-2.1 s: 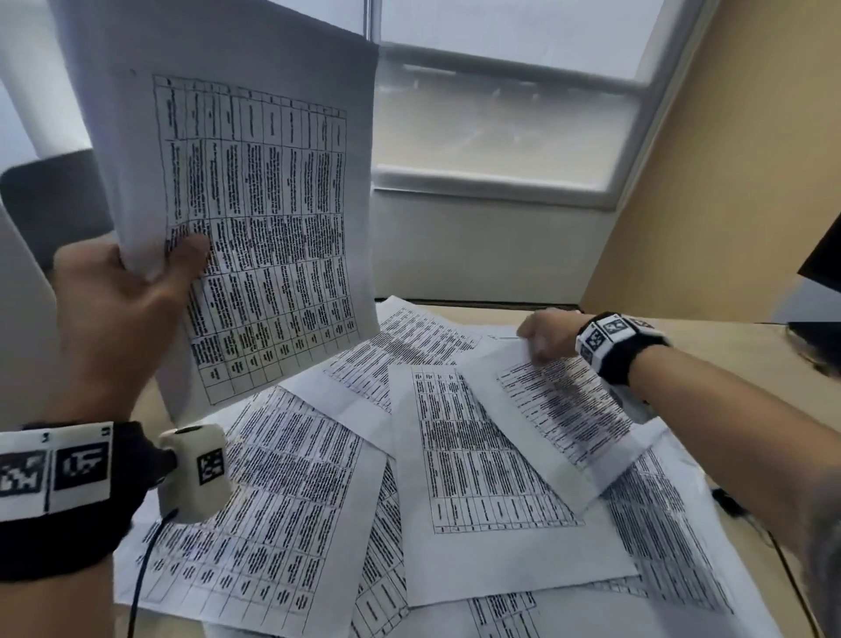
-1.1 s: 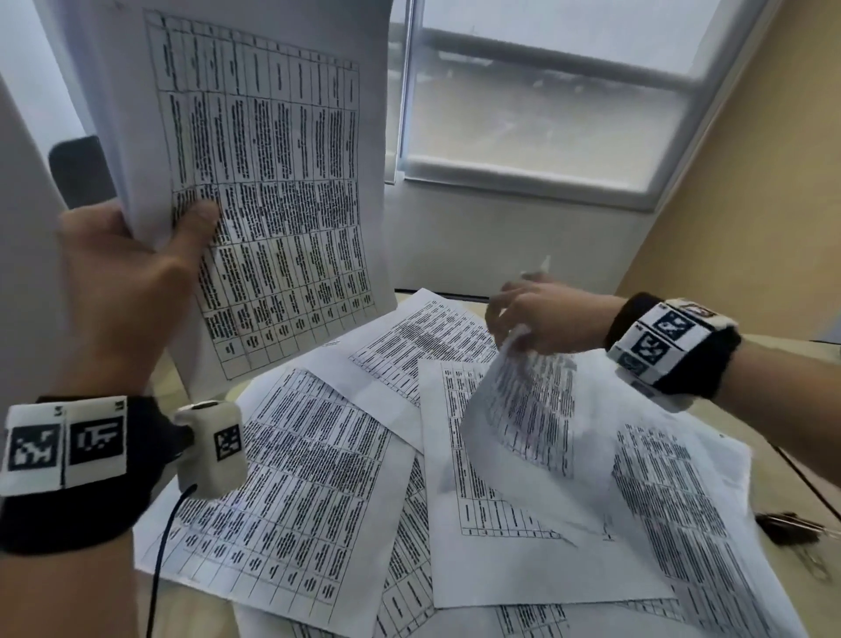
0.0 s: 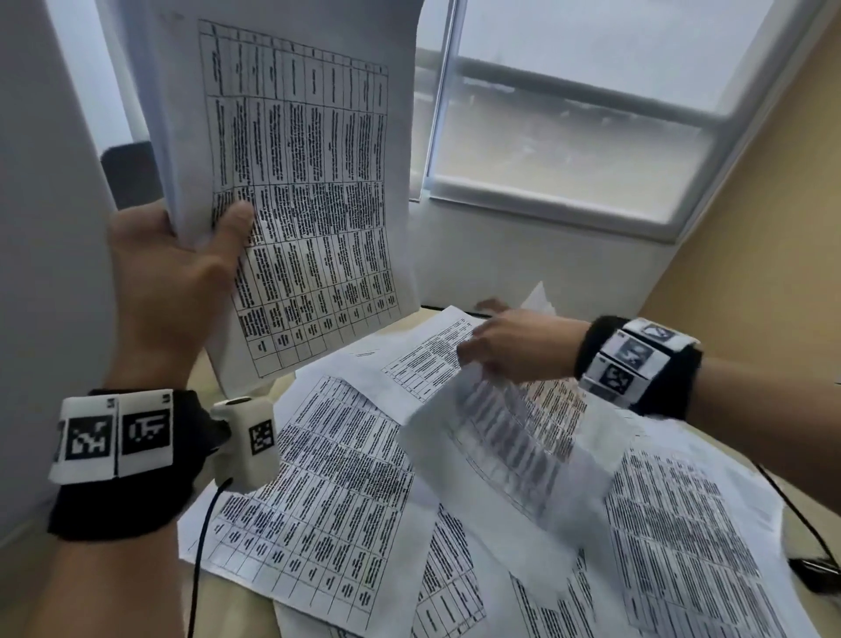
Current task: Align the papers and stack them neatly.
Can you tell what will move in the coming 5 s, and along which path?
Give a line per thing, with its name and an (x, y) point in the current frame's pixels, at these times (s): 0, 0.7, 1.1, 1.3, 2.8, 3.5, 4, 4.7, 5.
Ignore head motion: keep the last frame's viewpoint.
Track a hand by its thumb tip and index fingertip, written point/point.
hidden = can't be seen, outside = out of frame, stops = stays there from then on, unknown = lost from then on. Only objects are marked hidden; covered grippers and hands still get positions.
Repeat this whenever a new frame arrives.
stack of printed papers: (289, 191) (287, 177) (251, 178) (270, 199) (527, 364) (548, 334) (514, 351) (510, 370) (499, 365)
printed table sheet: (506, 454) (470, 418) (469, 391) (511, 299) hidden hidden hidden hidden hidden
left hand: (245, 191)/(256, 236) (235, 203)/(223, 245) (191, 198)/(180, 260) (217, 210)/(209, 267) (444, 332)/(428, 303) (463, 282)/(454, 269) (436, 336)/(422, 312) (443, 351)/(436, 328) (428, 361)/(424, 344)
right hand: (480, 364)/(463, 367) (431, 367)/(412, 354) (470, 300)/(460, 314) (573, 233)/(572, 229) (613, 351)/(653, 305) (658, 301)/(691, 270) (593, 364)/(616, 341) (588, 369)/(618, 330) (575, 378)/(593, 347)

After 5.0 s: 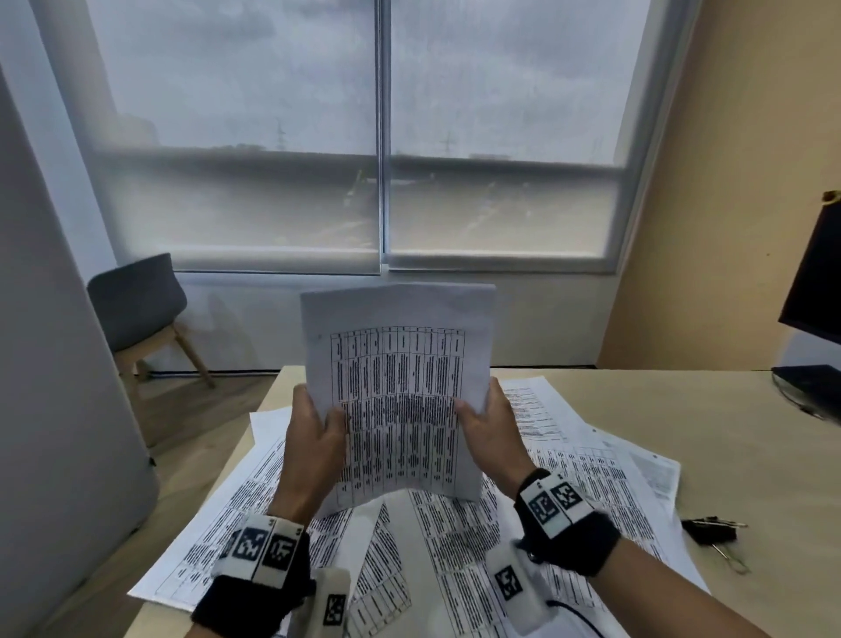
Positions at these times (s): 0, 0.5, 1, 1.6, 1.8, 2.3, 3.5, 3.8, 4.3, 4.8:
stack of printed papers: (398, 395) (346, 362) (335, 329) (276, 288) (223, 289) (191, 293) (245, 287) (262, 308) (300, 365) (353, 469)
printed table sheet: (611, 513) (611, 513) (599, 542) (629, 541) (598, 449) (367, 497) (524, 438) (525, 394) (483, 347) (419, 434)
left hand: (339, 400)/(335, 388) (322, 364)/(305, 403) (312, 343)/(306, 385) (257, 306)/(257, 345) (199, 292)/(203, 332) (153, 301)/(172, 314) (210, 299)/(218, 327) (220, 317)/(216, 353) (301, 357)/(287, 385) (288, 367)/(332, 386)
right hand: (457, 395)/(476, 369) (534, 449)/(550, 425) (578, 494)/(616, 468) (607, 462)/(621, 458) (596, 369)/(590, 366) (388, 432)/(398, 432) (567, 430)/(569, 423) (564, 361)/(569, 359) (510, 274)/(521, 278) (484, 375)/(472, 364)

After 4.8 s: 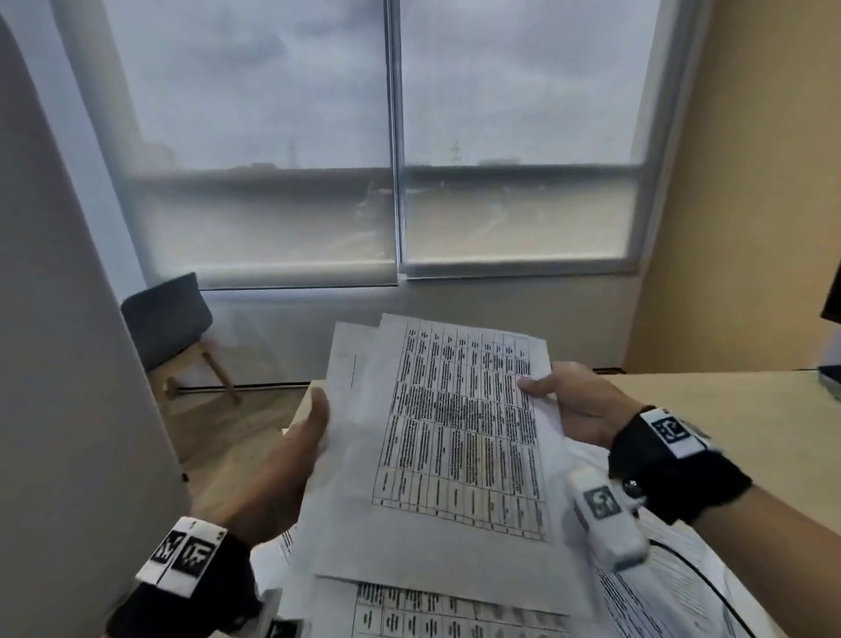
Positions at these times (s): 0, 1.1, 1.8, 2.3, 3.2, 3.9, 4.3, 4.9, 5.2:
stack of printed papers: (394, 487) (432, 413) (435, 410) (364, 384) (368, 389) (343, 406) (316, 404) (348, 398) (426, 394)
sheet with red 'TASK LIST' heading: (670, 572) (670, 572) (670, 572) (664, 543) (653, 343) (591, 595) (562, 578) (441, 472) (442, 415)
left hand: (327, 386)/(368, 403) (369, 416)/(356, 396) (386, 428)/(375, 407) (326, 393)/(304, 432) (338, 400)/(302, 435) (296, 416)/(277, 452) (268, 420)/(253, 465) (372, 435)/(386, 450) (268, 408)/(300, 372)
right hand: (520, 386)/(506, 375) (491, 402)/(502, 371) (496, 415)/(493, 403) (591, 457)/(594, 418) (693, 261)/(694, 256) (529, 502)/(509, 475) (537, 473)/(528, 452) (465, 339)/(477, 322) (528, 322)/(522, 285)

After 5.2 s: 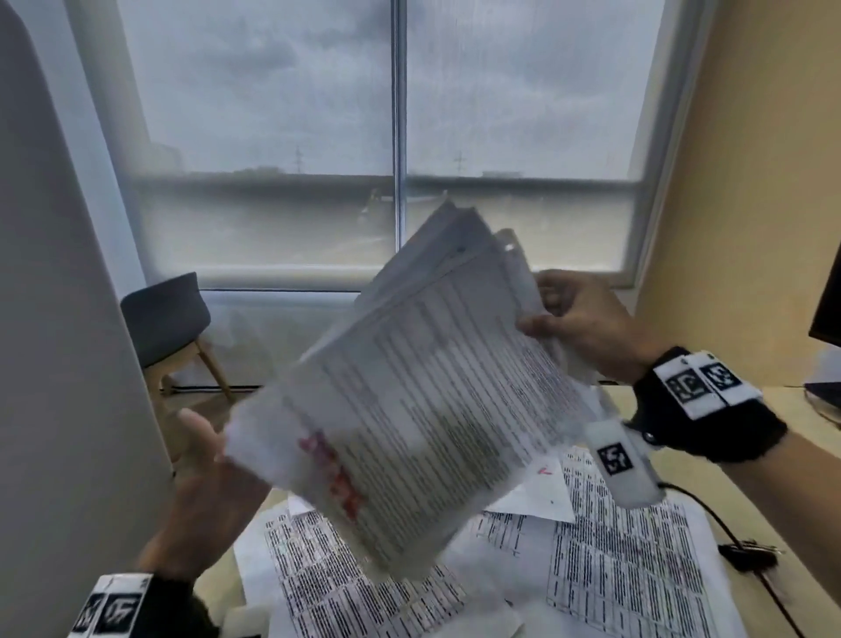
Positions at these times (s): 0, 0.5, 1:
stack of printed papers: (414, 395) (424, 462) (427, 453)
sheet with red 'TASK LIST' heading: (427, 414) (426, 476) (430, 454)
left hand: (260, 402)/(292, 369) (349, 440)/(338, 426) (344, 436)/(339, 424)
right hand: (514, 328)/(510, 293) (516, 430)/(517, 402) (511, 424)/(511, 405)

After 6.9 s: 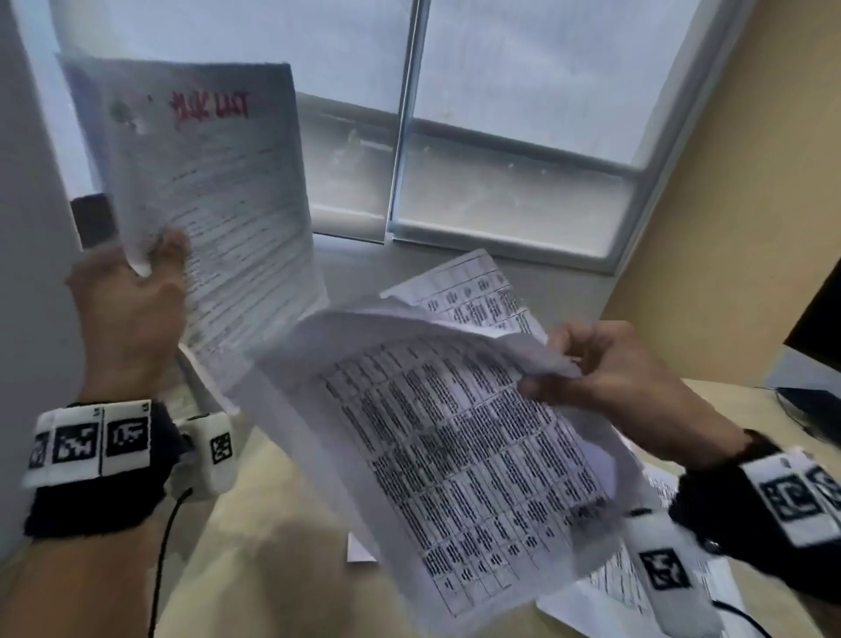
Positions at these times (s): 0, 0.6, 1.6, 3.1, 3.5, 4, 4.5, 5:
stack of printed papers: (217, 224) (435, 436) (469, 367) (465, 383) (401, 339) (402, 295) (391, 282) (345, 264)
printed table sheet: (631, 579) (631, 579) (631, 579) (631, 579) (637, 555) (623, 569) (598, 554) (565, 534)
printed table sheet: hidden hidden (570, 490) (570, 490) (570, 490) (570, 490) (540, 459) (518, 434)
left hand: (163, 215)/(187, 260) (386, 399)/(400, 406) (411, 349)/(393, 323) (432, 384)/(408, 374) (368, 343)/(375, 349) (370, 310)/(386, 315) (365, 295)/(375, 301) (329, 281)/(326, 268)
right hand: (522, 392)/(539, 382) (520, 397)/(506, 402) (548, 351)/(555, 337) (535, 406)/(530, 387) (610, 489)/(605, 437) (606, 482)/(609, 459) (603, 473)/(617, 465) (571, 450)/(580, 444)

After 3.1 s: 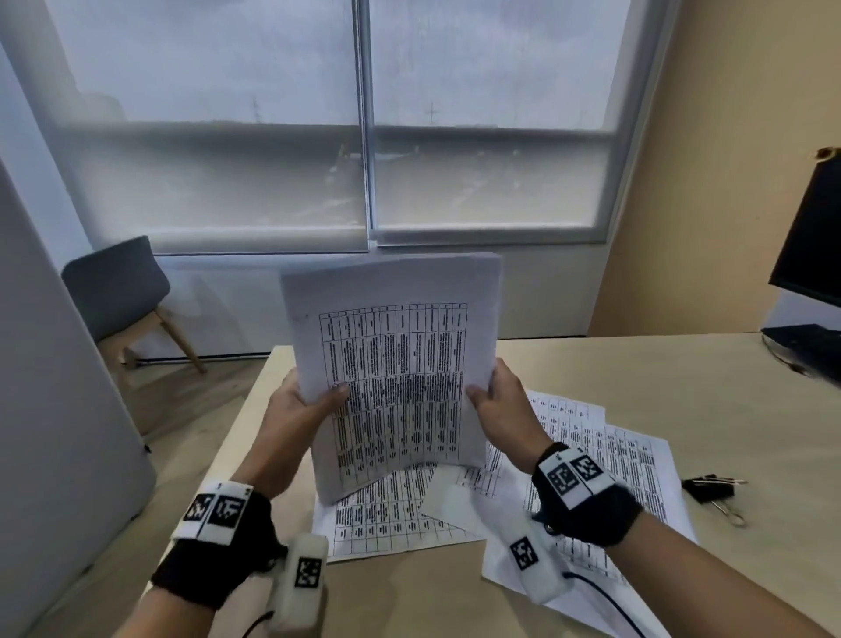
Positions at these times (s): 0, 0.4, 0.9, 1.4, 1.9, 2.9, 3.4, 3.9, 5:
stack of printed papers: (397, 375) (327, 344) (315, 303) (305, 293) (262, 283) (241, 293) (244, 314) (318, 333) (393, 339)
printed table sheet: (605, 526) (600, 516) (589, 532) (563, 520) (533, 506) (461, 485) (432, 460) (369, 324) hidden
printed table sheet: (493, 474) (493, 474) (493, 474) (456, 435) (443, 415) hidden hidden hidden hidden
printed table sheet: (388, 516) (388, 516) (388, 516) (388, 516) (388, 516) (388, 516) (337, 468) (279, 338) hidden
left hand: (356, 381)/(343, 376) (296, 352)/(300, 357) (289, 321)/(299, 324) (284, 309)/(289, 313) (247, 301)/(244, 290) (217, 311)/(217, 311) (207, 325)/(204, 319) (300, 341)/(300, 349) (317, 347)/(280, 317)
right hand: (469, 386)/(465, 369) (567, 455)/(566, 406) (567, 450)/(570, 427) (565, 441)/(573, 431) (534, 424)/(543, 417) (421, 415)/(424, 404) (430, 377)/(418, 362) (380, 243)/(395, 241) (483, 335)/(492, 319)

